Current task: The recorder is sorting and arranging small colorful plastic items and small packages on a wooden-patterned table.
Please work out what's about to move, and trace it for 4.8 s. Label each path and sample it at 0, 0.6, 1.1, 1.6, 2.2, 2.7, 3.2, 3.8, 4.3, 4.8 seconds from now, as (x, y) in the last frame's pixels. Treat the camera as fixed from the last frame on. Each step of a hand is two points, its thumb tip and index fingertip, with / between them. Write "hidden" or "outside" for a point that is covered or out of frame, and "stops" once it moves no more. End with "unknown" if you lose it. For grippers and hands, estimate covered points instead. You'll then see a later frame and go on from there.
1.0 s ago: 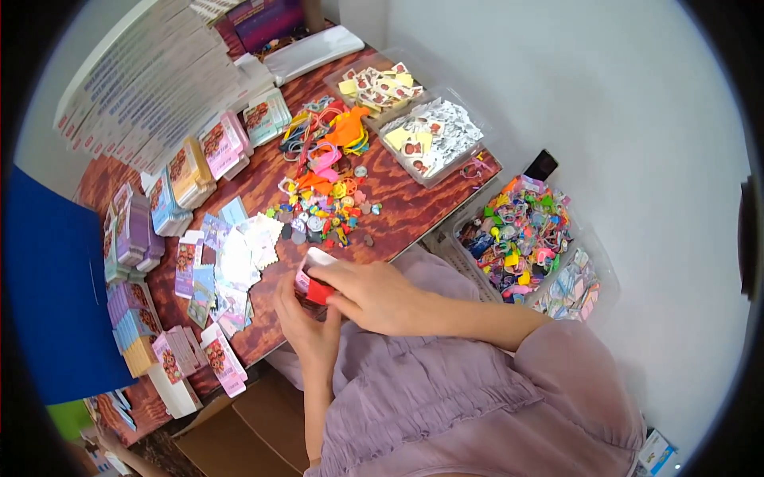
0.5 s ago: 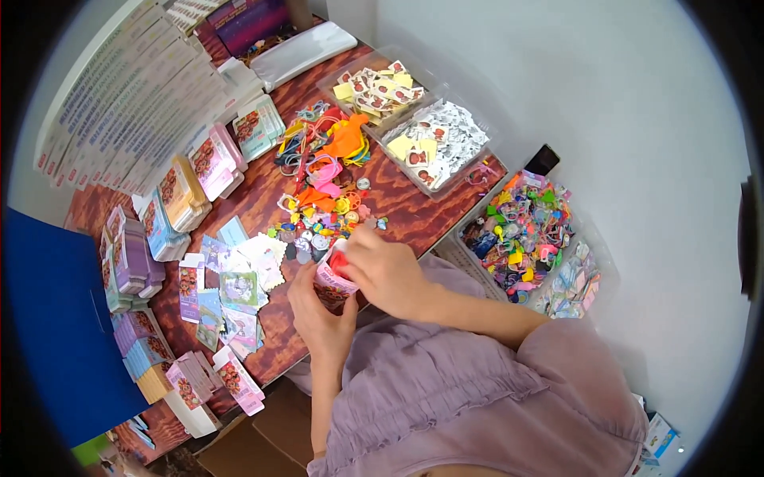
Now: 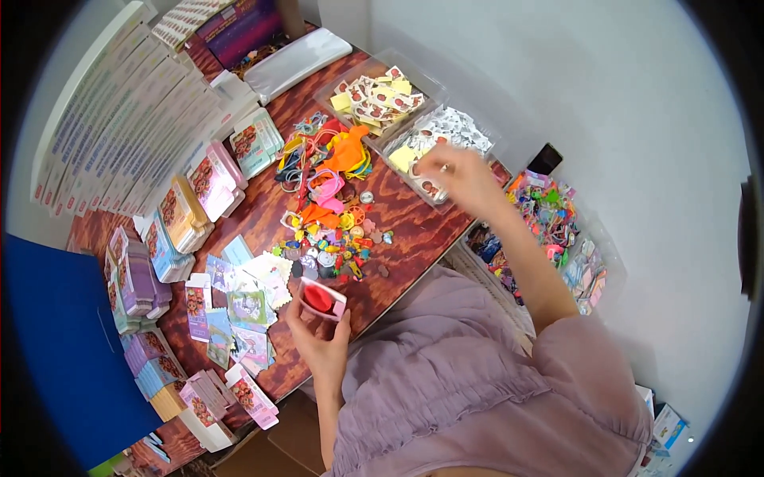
small pink cartoon box: (321, 303) (317, 305) (331, 303) (419, 212) (465, 151) (430, 188) (418, 175) (369, 224) (338, 295) (319, 354)
red plastic toy: (318, 297) (317, 301) (331, 300) (420, 202) (467, 134) (433, 155) (419, 140) (359, 193) (336, 281) (316, 341)
small cartoon sticker: hidden (461, 139) (459, 139) hidden hidden hidden (455, 126) (434, 185) (369, 248) (323, 340)
left hand: (346, 313)/(301, 293) (343, 318)/(298, 292) (355, 319)/(312, 289) (423, 253)/(403, 197) (470, 191)/(457, 155) (436, 202)/(431, 160) (428, 187)/(418, 153) (381, 241)/(359, 192) (352, 314)/(312, 286) (335, 365)/(289, 355)
right hand: (424, 181)/(421, 175) (452, 142)/(458, 146) (454, 150)/(449, 145) (441, 149)/(451, 152) (474, 130)/(467, 130) (439, 143)/(448, 150) (460, 123)/(460, 129) (442, 184)/(443, 181) (377, 245)/(372, 240) (328, 333)/(323, 327)

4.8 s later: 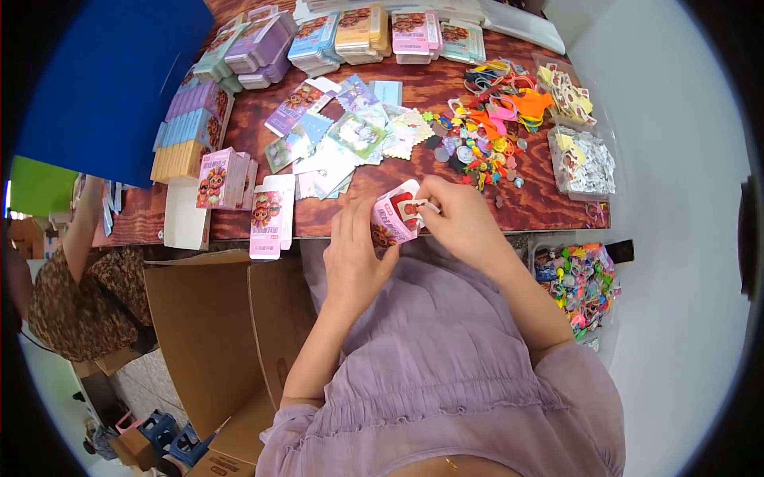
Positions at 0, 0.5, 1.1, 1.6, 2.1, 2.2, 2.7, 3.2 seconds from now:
small pink cartoon box: (393, 221) (369, 216) (375, 225) (413, 257) (412, 255) (413, 259) (411, 263) (415, 269)
left hand: (391, 245)/(370, 197) (393, 230)/(352, 196) (399, 229)/(342, 197) (407, 264)/(385, 217) (401, 259)/(379, 221) (404, 263)/(381, 223) (404, 266)/(379, 222) (409, 273)/(398, 226)
right hand: (422, 207)/(423, 200) (384, 207)/(374, 186) (395, 227)/(387, 208) (431, 239)/(428, 219) (417, 233)/(414, 228) (415, 230)/(416, 226) (424, 240)/(415, 233) (439, 249)/(419, 241)

